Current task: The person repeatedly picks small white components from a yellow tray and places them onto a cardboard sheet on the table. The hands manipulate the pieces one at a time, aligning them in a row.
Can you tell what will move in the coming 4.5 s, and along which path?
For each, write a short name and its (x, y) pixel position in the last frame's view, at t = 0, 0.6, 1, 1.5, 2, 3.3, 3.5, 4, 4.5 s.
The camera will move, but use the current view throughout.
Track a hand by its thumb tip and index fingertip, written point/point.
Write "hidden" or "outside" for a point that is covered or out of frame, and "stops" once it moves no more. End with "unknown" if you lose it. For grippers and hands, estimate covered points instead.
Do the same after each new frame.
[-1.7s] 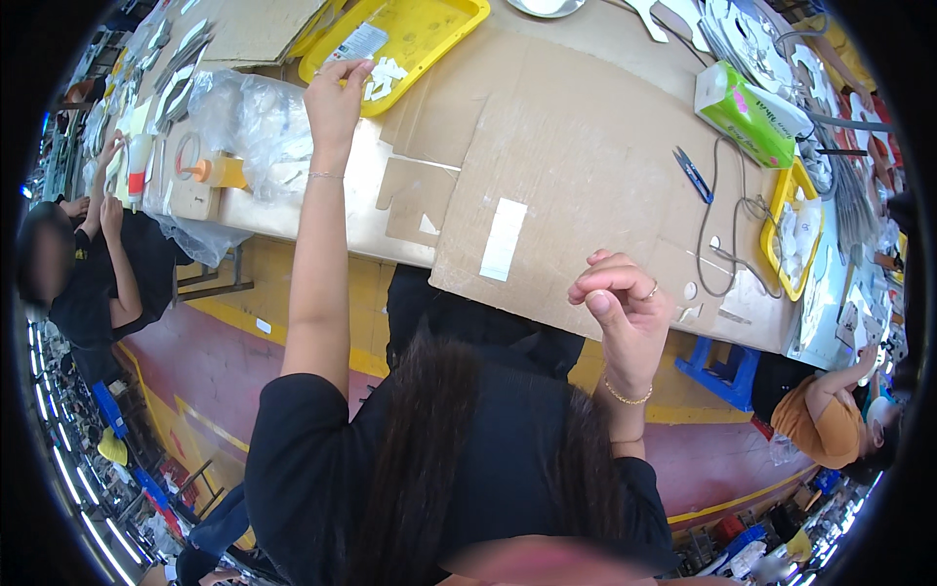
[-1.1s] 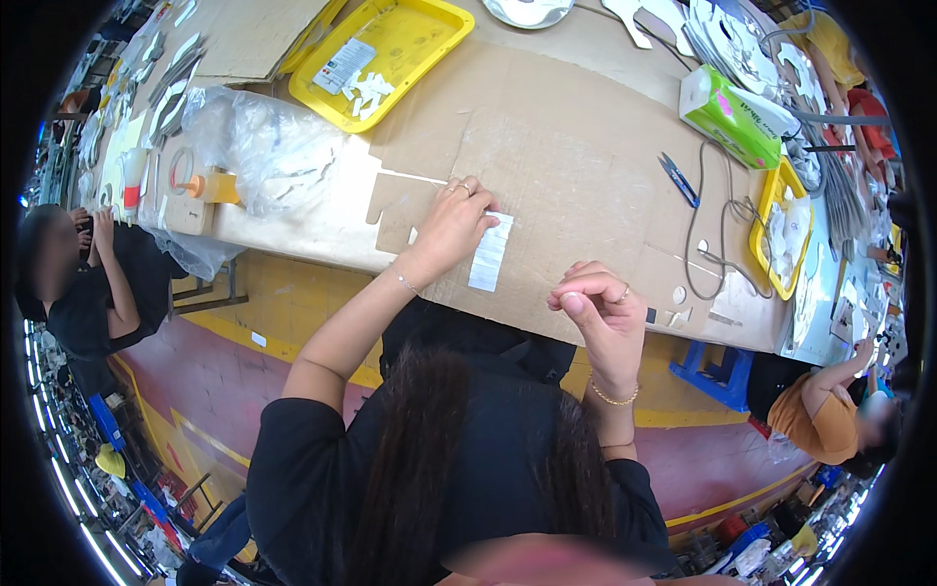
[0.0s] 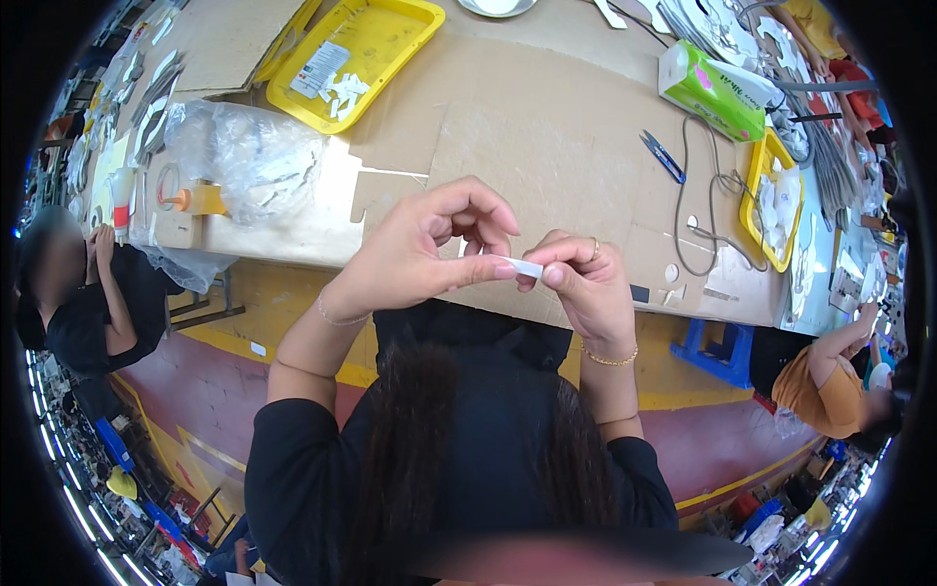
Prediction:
small white strip: (524, 268) (520, 307) (517, 315) (521, 333) (518, 284) hidden hidden hidden hidden
left hand: (507, 277)/(503, 230) (507, 316)/(521, 275) (505, 327)/(515, 293) (508, 344)/(519, 331) (508, 305)/(516, 251) (472, 216)/(469, 205) stops
right hand: (540, 271)/(527, 264) (533, 325)/(529, 306) (527, 336)/(535, 320) (525, 346)/(538, 341) (549, 321)/(550, 279) (559, 280)/(552, 274) (556, 281)/(549, 275) (551, 280)/(545, 274) unknown

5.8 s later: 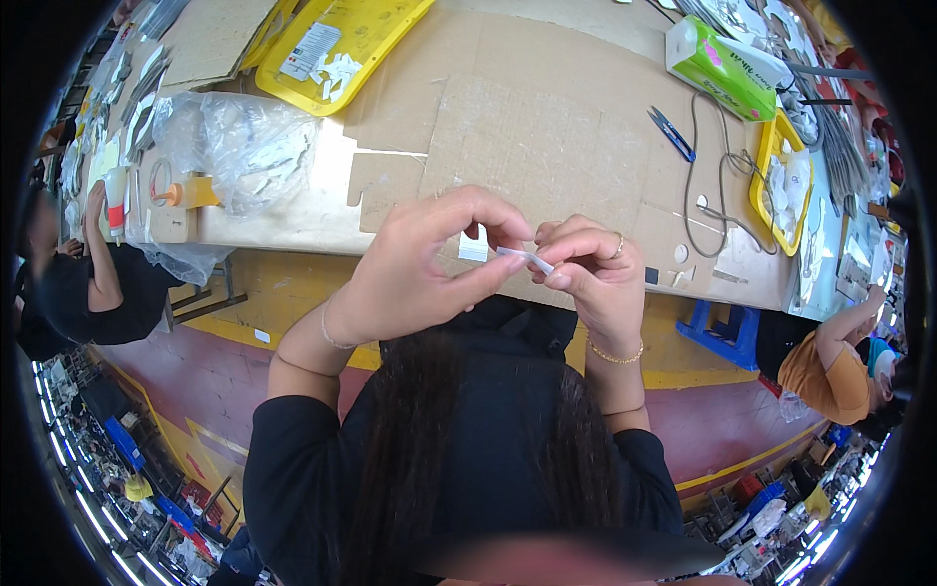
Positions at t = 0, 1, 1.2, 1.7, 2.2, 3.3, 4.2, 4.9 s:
small white strip: (529, 259) (535, 311) (542, 316) (535, 305) (523, 253) (504, 223) hidden hidden
left hand: (512, 264)/(517, 236) (508, 309)/(536, 298) (509, 312)/(530, 305) (507, 305)/(530, 291) (500, 257)/(497, 213) (474, 206)/(462, 164) (459, 170)/(459, 159) (483, 188)/(479, 181)
right hand: (538, 278)/(540, 260) (520, 326)/(547, 302) (522, 329)/(549, 306) (525, 321)/(550, 293) (533, 271)/(534, 255) (533, 256)/(534, 247) (561, 242)/(560, 231) (552, 243)/(549, 234)

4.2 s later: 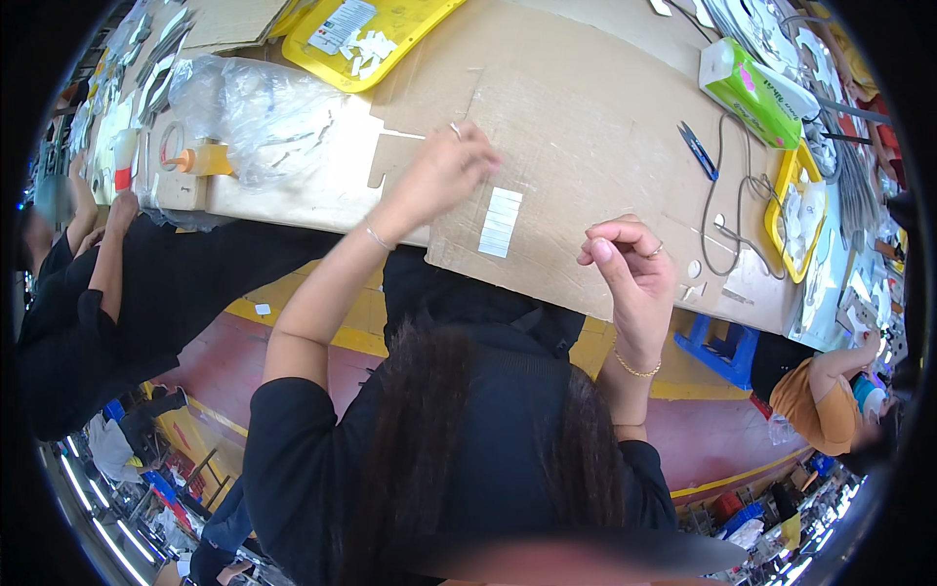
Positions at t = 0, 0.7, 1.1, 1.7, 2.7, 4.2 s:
small white strip: (507, 193) (516, 180) (569, 237) (553, 273) (584, 309) (576, 273)
left hand: (486, 162)/(487, 151) (509, 183)/(506, 175) (538, 230)/(542, 198) (540, 275)/(573, 239) (533, 302)/(610, 268) (547, 264)/(566, 212)
right hand: (590, 247)/(590, 236) (579, 247)/(578, 237) (578, 231)/(560, 227) (550, 283)/(554, 269) (551, 306)/(570, 294) (564, 282)/(570, 279)

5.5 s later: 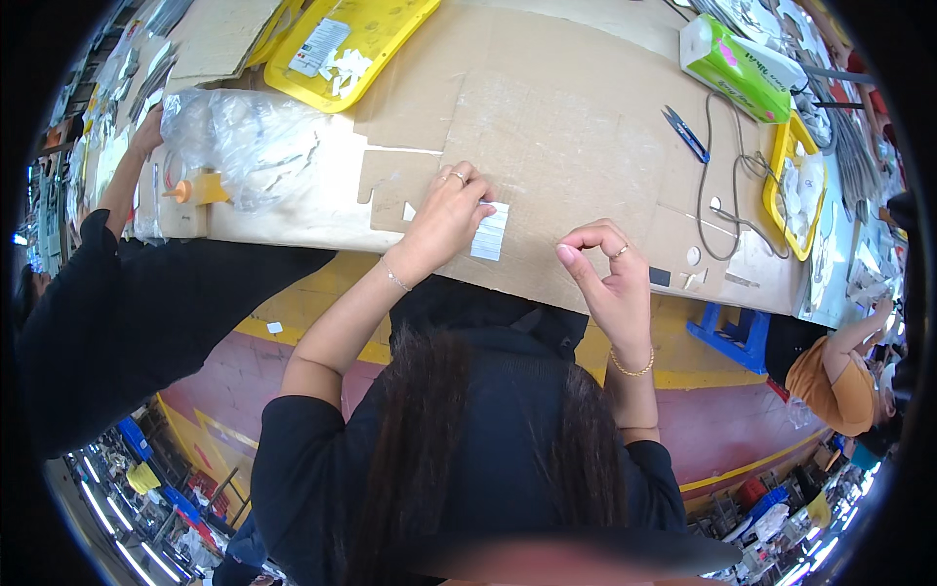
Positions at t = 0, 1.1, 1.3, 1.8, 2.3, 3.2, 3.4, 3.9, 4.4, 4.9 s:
small white strip: (496, 208) (537, 249) (531, 257) (540, 291) (560, 336) (548, 315) (540, 294) (558, 263) (358, 78) (354, 57)
left hand: (487, 209)/(486, 198) (519, 245)/(515, 206) (520, 264)/(518, 223) (523, 298)/(536, 273) (522, 331)/(551, 327) (521, 318)/(528, 281) (523, 302)/(524, 247) (539, 270)/(543, 250) (378, 63)/(376, 57) (365, 58)/(358, 56)
right hand: (559, 251)/(567, 247) (548, 254)/(538, 243) (542, 275)/(537, 258) (539, 303)/(554, 291) (539, 338)/(559, 325) (580, 310)/(570, 298) (569, 305)/(565, 292) (569, 265)/(578, 266) (608, 223)/(595, 214) (591, 229)/(582, 225)

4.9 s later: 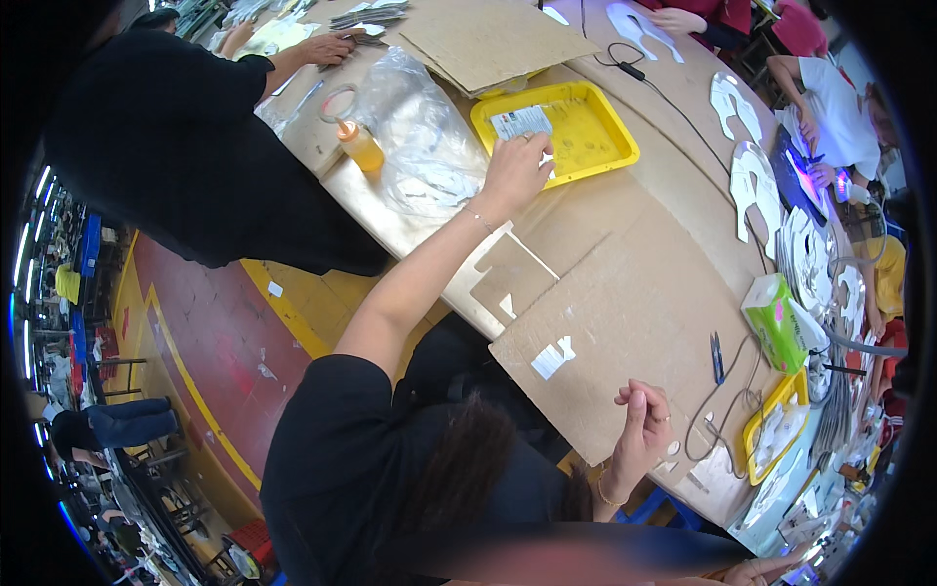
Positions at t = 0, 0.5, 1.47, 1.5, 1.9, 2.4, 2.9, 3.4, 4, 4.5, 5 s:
small white strip: (567, 347) (567, 347) (608, 349) (609, 353) (623, 352) (631, 367) (639, 374) (621, 396) (616, 424) (613, 426) (616, 405)
small white strip: hidden hidden hidden hidden hidden (609, 301) (621, 350) (616, 365) (605, 393) (606, 385) (607, 378)
left hand: (555, 166)/(550, 160) (558, 343)/(568, 331) (596, 344)/(597, 337) (598, 350)/(598, 344) (610, 354)/(607, 346) (599, 315)/(608, 308) (615, 367)/(614, 365) (600, 388)/(605, 382) (587, 414)/(601, 409) unknown
right hand: (635, 390)/(630, 385) (625, 393)/(622, 386) (613, 379)/(622, 367) (612, 378)/(621, 366) (611, 369)/(618, 362) (619, 369)/(622, 362) (635, 379)/(632, 368) (610, 407)/(615, 394) (601, 425)/(613, 424) (603, 430)/(611, 429) (634, 415)/(622, 409)

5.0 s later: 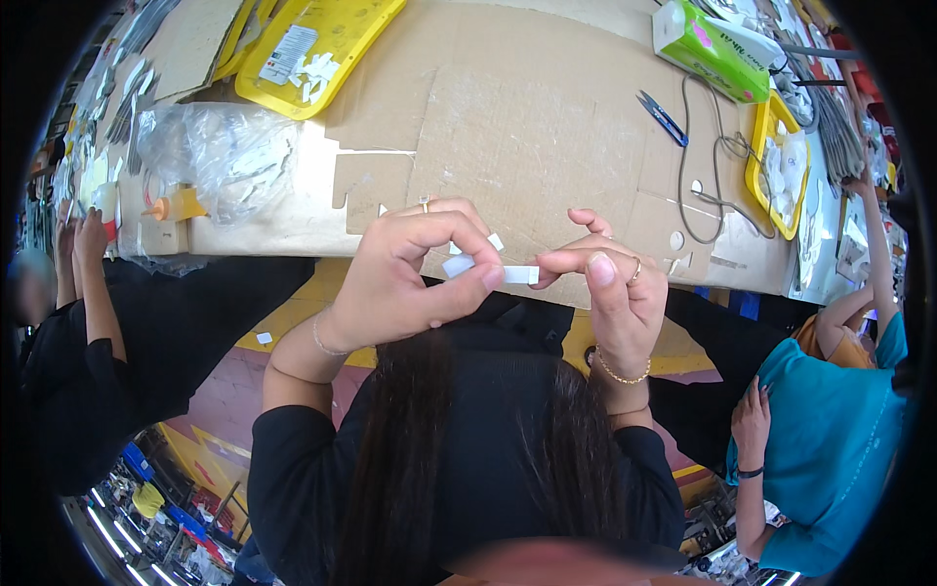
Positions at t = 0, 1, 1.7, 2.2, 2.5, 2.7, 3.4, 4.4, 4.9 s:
small white strip: (520, 274) (295, 67) hidden hidden hidden hidden hidden hidden hidden
small white strip: (495, 242) hidden (508, 224) (517, 252) (517, 266) (516, 280) (524, 311) (528, 310) (512, 274)
left hand: (492, 277)/(486, 274) (304, 71)/(298, 67) (500, 226)/(503, 221) (501, 255)/(506, 247) (495, 270)/(510, 262) (489, 282)/(510, 272) (490, 312)/(501, 298) (497, 310)/(507, 297) (496, 282)/(493, 227)
right hand: (563, 266)/(541, 267) (544, 238)/(534, 242) (531, 236)/(521, 230) (514, 268)/(525, 250) (507, 275)/(529, 263) (506, 288)/(531, 278) (510, 324)/(536, 309) (516, 330)/(542, 301) (518, 290)/(523, 281)

